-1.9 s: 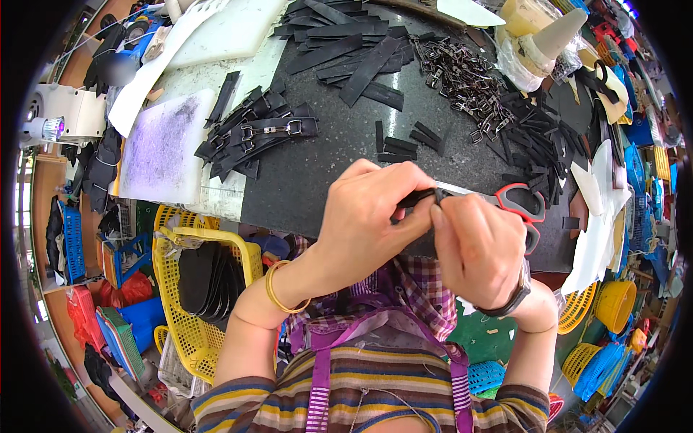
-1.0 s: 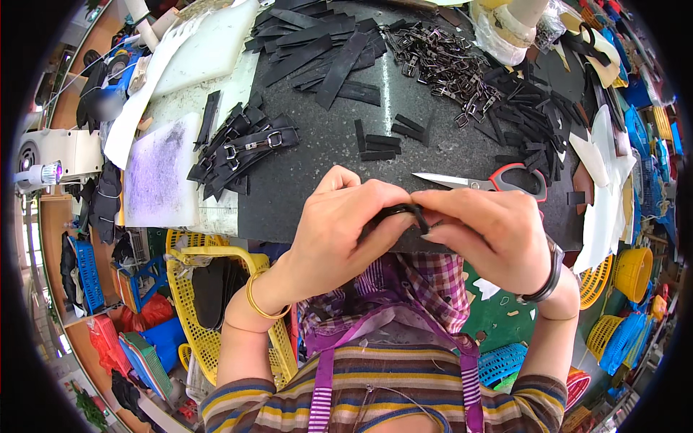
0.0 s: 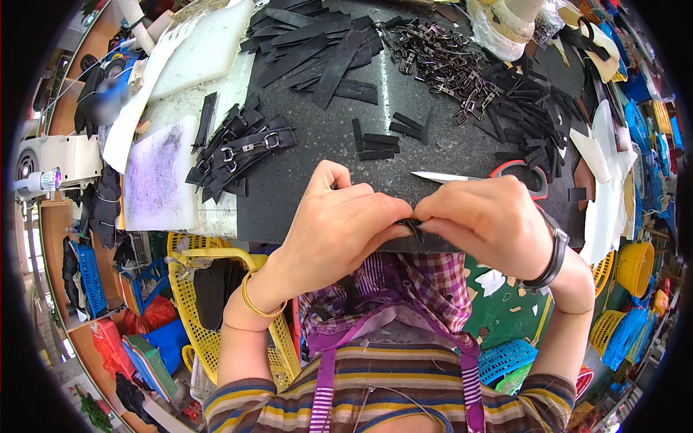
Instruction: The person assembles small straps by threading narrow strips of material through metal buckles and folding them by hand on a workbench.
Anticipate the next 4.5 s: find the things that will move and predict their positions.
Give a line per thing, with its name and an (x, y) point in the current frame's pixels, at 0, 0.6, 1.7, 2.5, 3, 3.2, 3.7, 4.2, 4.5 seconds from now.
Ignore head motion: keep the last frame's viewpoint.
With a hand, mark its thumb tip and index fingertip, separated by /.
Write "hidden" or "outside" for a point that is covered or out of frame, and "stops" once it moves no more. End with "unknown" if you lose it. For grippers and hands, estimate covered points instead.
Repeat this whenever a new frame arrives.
black strap with metal buckle: (407, 224) (381, 208) hidden (265, 179) stops
metal buckle: hidden hidden hidden (396, 177) (369, 173) (388, 186) (405, 188) (423, 190) (419, 195)
short narrow black strip: hidden hidden (424, 137) (396, 199) (412, 184) (404, 182) (415, 186) (427, 190) (421, 194)
left hand: (402, 233)/(403, 215) (391, 228)/(389, 218) (388, 75)/(387, 69) (375, 204)/(382, 195) (373, 184)/(381, 161) (378, 185)/(394, 164) (402, 224)/(418, 202) (416, 191)/(423, 168) (410, 195)/(415, 171)
right hand: (429, 234)/(423, 217) (422, 214)/(412, 204) (434, 142)/(436, 133) (418, 210)/(410, 195) (422, 199)/(416, 188) (432, 208)/(420, 188) (413, 236)/(404, 219) (409, 160)/(415, 147) (405, 173)/(411, 156)

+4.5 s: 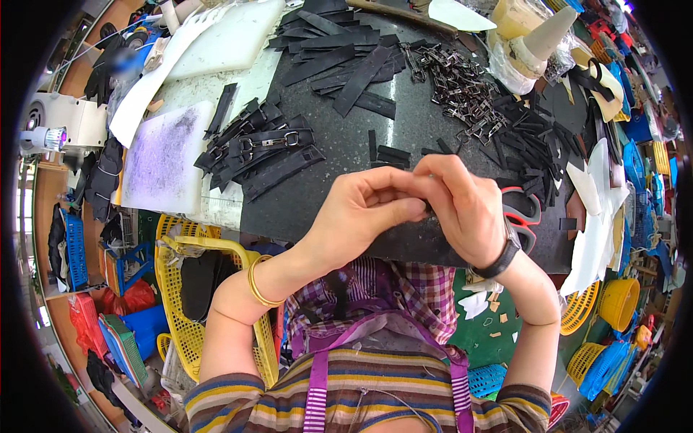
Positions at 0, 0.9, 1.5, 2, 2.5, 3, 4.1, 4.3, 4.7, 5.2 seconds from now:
wide black strip: (362, 80) (409, 183) (431, 172) (423, 179) (420, 207) (434, 203) (430, 199) (438, 207) (435, 227) (431, 268)
metal buckle: (427, 208) hidden hidden hidden hidden hidden (422, 208) (426, 215) (425, 227) (422, 282)
left hand: (419, 206)/(425, 185) (398, 185)/(411, 166) (407, 210)/(416, 178) (405, 218)/(416, 191) (403, 216)/(410, 189) (415, 224)/(418, 213) (407, 216)/(404, 200) (412, 228)/(412, 216) (413, 229)/(411, 219) (415, 278)/(424, 259)
right hand: (417, 186)/(424, 171) (428, 203)/(428, 192) (428, 204)/(432, 191) (429, 215)/(429, 201) (424, 226)/(424, 206) (436, 230)/(432, 221) (426, 223)/(429, 210) (432, 219)/(436, 211) (428, 244)/(436, 229) (433, 273)/(422, 260)

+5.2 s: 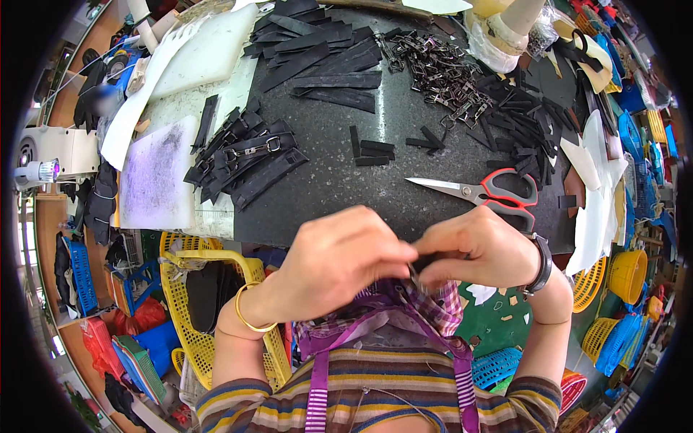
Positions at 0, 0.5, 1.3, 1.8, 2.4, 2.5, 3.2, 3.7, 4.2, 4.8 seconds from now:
wide black strip: (421, 262) (372, 195) (386, 196) (386, 196) (357, 190) (358, 189) (371, 195) (391, 222) (397, 196) (413, 200)
metal buckle: (414, 277) (369, 212) (383, 222) (383, 225) (371, 220) (370, 220) hidden hidden hidden hidden
short narrow black strip: (431, 136) (431, 136) (397, 221) (392, 226) hidden hidden hidden hidden hidden hidden
left hand: (406, 274)/(413, 254) (341, 208)/(336, 198) (375, 223)/(379, 211) (385, 233)/(385, 213) (381, 229)/(371, 216) (386, 228)/(375, 213) (390, 231)/(383, 213) (385, 233)/(388, 220) (400, 206)/(394, 185) (399, 216)/(399, 206)
right hand: (424, 266)/(413, 254) (460, 149)/(455, 139) (414, 216)/(404, 204) (397, 225)/(385, 206) (404, 210)/(393, 194) (406, 214)/(396, 195) (415, 223)/(408, 206) (412, 233)/(419, 225) (429, 194)/(425, 187) (427, 195)/(417, 189)

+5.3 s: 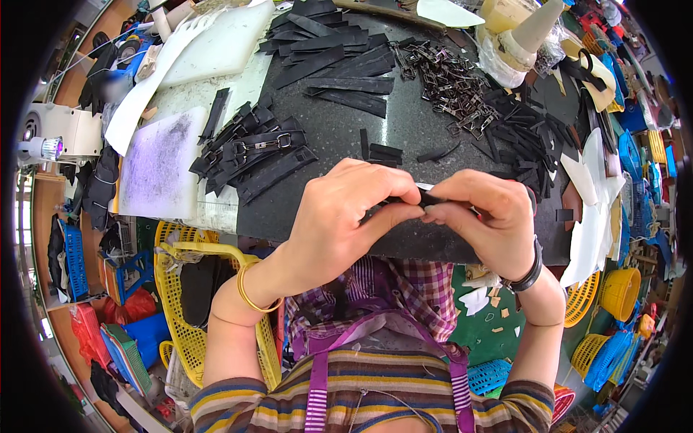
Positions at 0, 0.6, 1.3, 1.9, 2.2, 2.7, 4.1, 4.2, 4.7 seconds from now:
wide black strip: (415, 198) (396, 208) (417, 224) (402, 225) (396, 211) (298, 148) (268, 167) stops
metal buckle: hidden hidden hidden hidden hidden hidden (407, 188) (408, 188) (419, 207)
short narrow black strip: (430, 156) (430, 156) (430, 156) (430, 156) (430, 156) (434, 155) (406, 160) (409, 169) (406, 185)
left hand: (404, 209)/(406, 198) (412, 216)/(409, 201) (412, 234)/(420, 215) (402, 242)/(407, 225) (400, 220)/(399, 206) (306, 163)/(308, 144) (385, 167)/(392, 155) (386, 172)/(394, 154) (402, 194)/(413, 170)
right hand: (434, 212)/(431, 195) (427, 223)/(446, 231) (444, 244)/(439, 226) (428, 219)/(427, 218) (421, 224)/(427, 208) (442, 166)/(439, 155) (446, 192)/(429, 153) (441, 198)/(426, 161) (437, 206)/(424, 182)

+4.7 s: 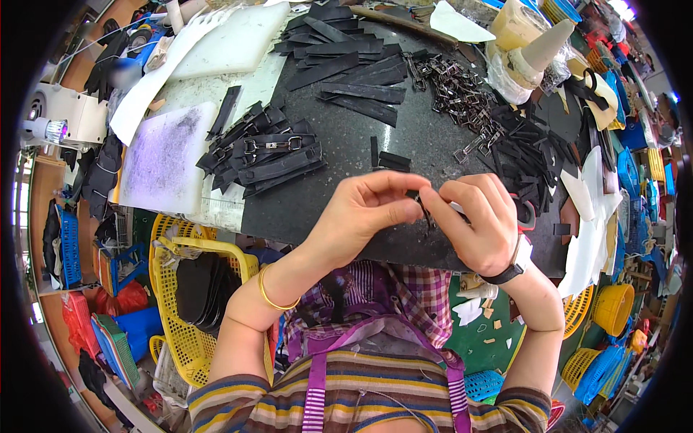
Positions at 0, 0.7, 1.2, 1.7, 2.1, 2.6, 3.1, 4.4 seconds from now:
wide black strip: (363, 91) (363, 91) (366, 97) (420, 170) (425, 171) (428, 179) (423, 175) (436, 188)
metal buckle: (426, 215) (408, 208) hidden hidden hidden hidden hidden (428, 197)
short narrow black strip: (415, 194) (422, 180) (426, 186) hidden hidden hidden hidden hidden
left hand: (410, 202)/(421, 179) (411, 182)/(417, 169) (350, 107)/(364, 93) (395, 184)/(404, 166) (401, 202)/(411, 178) (402, 217)/(416, 190) (404, 212)/(419, 192) (415, 206)/(415, 187)
right hand: (442, 215)/(433, 192) (424, 188)/(422, 164) (424, 192)/(413, 183) (419, 193)/(424, 180) (420, 199)/(425, 187) (422, 215)/(430, 203) (430, 200)/(427, 175) (429, 212)/(430, 205)

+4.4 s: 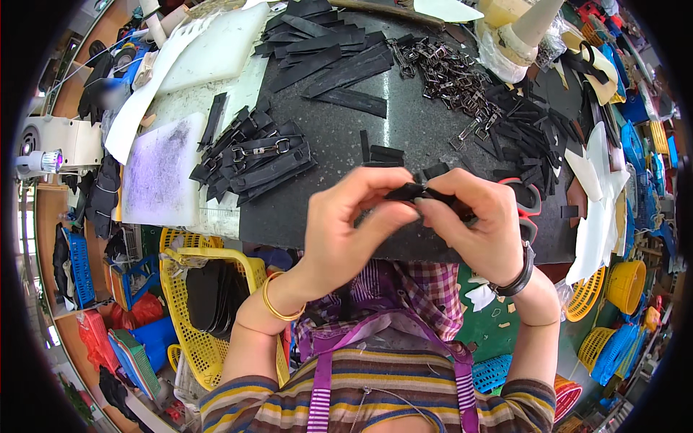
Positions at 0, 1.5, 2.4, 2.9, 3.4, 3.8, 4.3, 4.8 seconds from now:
wide black strip: (428, 181) (371, 198) (363, 189) (357, 187) (368, 188) (375, 183) (387, 191) (400, 216)
metal buckle: (420, 191) hidden (381, 212) (375, 206) (375, 219) hidden hidden hidden
short narrow black strip: hidden (407, 137) (397, 213) hidden hidden hidden hidden hidden
left hand: (406, 202)/(405, 181) (393, 206)/(396, 190) (388, 219)/(389, 202) (384, 214)/(381, 201) (383, 223)/(380, 210) (385, 216)/(381, 203) (396, 225)/(391, 193) (403, 222)/(408, 208)
right hand: (423, 207)/(424, 199) (416, 141)/(420, 133) (401, 216)/(392, 188) (400, 196)/(398, 174) (413, 214)/(399, 197) (415, 216)/(409, 196) (423, 222)/(417, 206) (425, 235)/(438, 241)

